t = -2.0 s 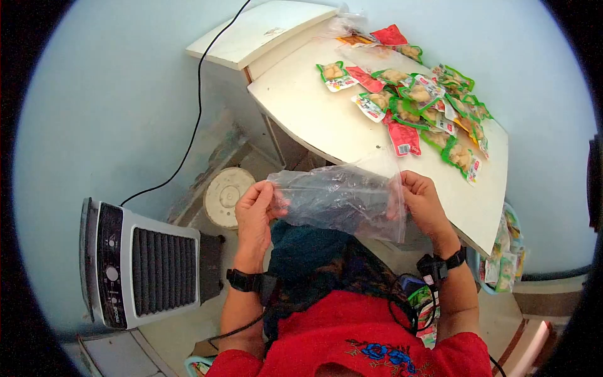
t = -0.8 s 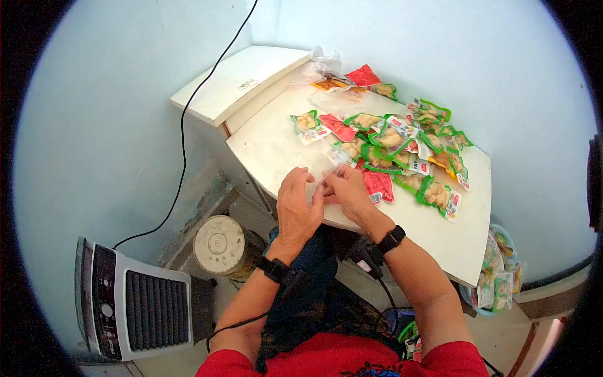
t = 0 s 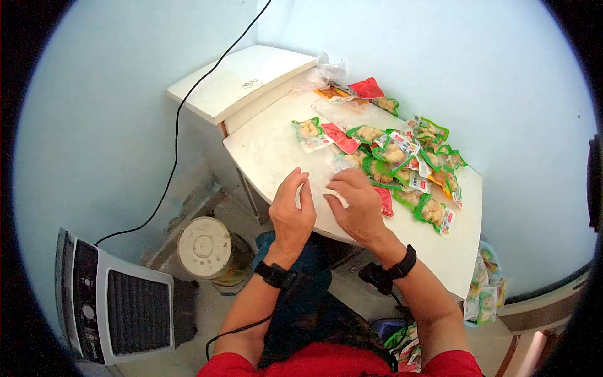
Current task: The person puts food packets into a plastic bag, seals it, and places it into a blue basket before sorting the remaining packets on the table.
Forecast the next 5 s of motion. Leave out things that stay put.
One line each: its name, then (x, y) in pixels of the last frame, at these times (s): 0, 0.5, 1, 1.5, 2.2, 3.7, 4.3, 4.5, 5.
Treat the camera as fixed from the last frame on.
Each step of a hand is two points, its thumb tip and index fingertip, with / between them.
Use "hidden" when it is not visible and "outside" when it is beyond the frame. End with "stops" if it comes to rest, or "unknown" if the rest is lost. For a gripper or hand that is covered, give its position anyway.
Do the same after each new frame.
clear zip plastic bag: (285, 162) (275, 156) (269, 146) (258, 142) (266, 146) (296, 151) (303, 155) (302, 152) (294, 152)
green snack packet with colorful white label: (311, 134) (311, 134) (310, 133) (311, 130) (335, 165) (278, 154) stops
left hand: (304, 185)/(302, 175) (294, 193)/(306, 182) (288, 170)/(295, 151) (282, 169)/(280, 141) (299, 181)/(299, 144) (305, 190)/(311, 150) (309, 186)/(316, 151) (306, 185)/(311, 149) (297, 184)/(298, 149)
right hand: (329, 196)/(333, 184) (320, 186)/(303, 176) (330, 134)/(337, 140) (308, 147)/(324, 139) (354, 170)/(358, 159) (355, 184)/(350, 179) (448, 218)/(452, 208) (431, 223)/(436, 201) (427, 220)/(427, 211)

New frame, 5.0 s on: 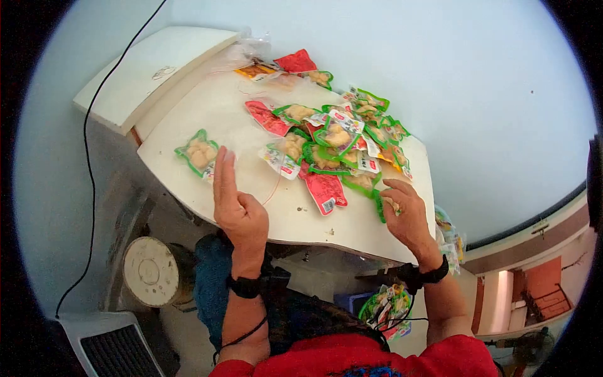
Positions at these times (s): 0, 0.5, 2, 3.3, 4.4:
green packet of pale chunks: (390, 205) hidden hidden (376, 209) (376, 209)
light green packet of pale strips: (361, 182) (357, 182) (338, 216) (290, 181) (210, 139)
left hand: (234, 194)/(229, 151) (238, 193)/(231, 151) (244, 193)/(243, 150) (267, 187)/(259, 156) (267, 186)/(258, 153)
right hand: (386, 203)/(384, 194) (371, 188)/(369, 181) (341, 202)/(314, 186) (318, 184)/(307, 169) (253, 171)/(248, 165)

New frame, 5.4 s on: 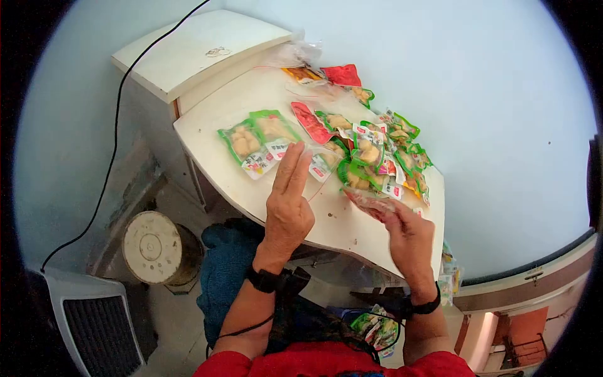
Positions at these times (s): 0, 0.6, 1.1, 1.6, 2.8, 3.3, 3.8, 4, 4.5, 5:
clear zip plastic bag: (273, 151) (269, 146) (262, 145) (266, 146) (285, 150) (284, 148) (278, 144) (276, 144) (265, 144) (268, 146)
red snack packet: (370, 202) (335, 192) (282, 144) (284, 130) (274, 123) stops
green-edged snack packet with white label: (368, 147) (368, 147) (368, 147) (368, 147) (368, 147) (368, 147) (368, 147) (367, 149) (371, 154) (382, 191)
left hand: (290, 195)/(308, 149) (301, 191)/(312, 154) (309, 191)/(316, 156) (313, 190)/(317, 157) (291, 194)/(310, 149) (291, 195)/(311, 150) (293, 196)/(313, 152) (296, 195)/(317, 155) (300, 193)/(313, 161) (293, 197)/(312, 153)
right hand: (387, 212)/(386, 199) (368, 194)/(355, 193) (325, 163)/(310, 157) (313, 150)/(306, 149) (385, 204)/(380, 192) (400, 192)/(400, 187) (368, 149)/(368, 123) (369, 154)/(369, 126) (376, 150)/(378, 148) (405, 195)/(397, 174)

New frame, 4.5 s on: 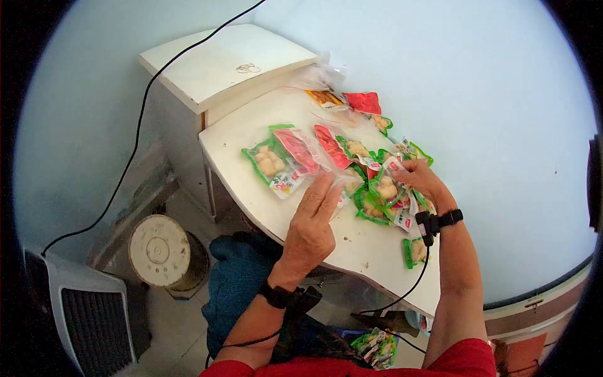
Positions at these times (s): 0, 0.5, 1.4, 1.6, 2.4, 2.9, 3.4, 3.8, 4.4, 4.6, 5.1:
clear zip plastic bag: (293, 167) (296, 170) (289, 165) (288, 164) (296, 165) (307, 172) (310, 178) (336, 187) (306, 364) stops
green snack packet with colorful white label: (271, 167) (271, 167) (271, 167) (271, 167) (271, 167) (271, 167) (271, 167) (283, 177) (271, 363) (268, 363) (268, 359)
red snack packet: (300, 149) (300, 149) (300, 149) (300, 149) (300, 149) (300, 149) (300, 149) (299, 164) (288, 331) stops
green-edged snack packet with white label: (387, 182) (398, 219) (298, 167) (291, 159) (280, 159) (280, 159) (280, 159) (296, 175) (299, 349) (300, 348) (303, 347)
left hand: (322, 217)/(337, 187) (315, 219)/(338, 180) (326, 217)/(342, 184) (326, 222)/(343, 185) (323, 224)/(344, 189) (324, 233)/(340, 210) (290, 238)/(290, 229) (266, 201)/(259, 192) (233, 370)/(229, 362) (227, 372)/(214, 349) (221, 361)/(217, 357)
right hand: (392, 178)/(394, 177) (418, 224)/(412, 204) (333, 184)/(323, 173) (332, 186)/(319, 177) (321, 186)/(316, 187) (370, 197)/(365, 174) (360, 191)/(357, 187) (384, 167)/(383, 162) (350, 326)/(344, 326) (354, 320)/(346, 322) (357, 326)/(353, 329)

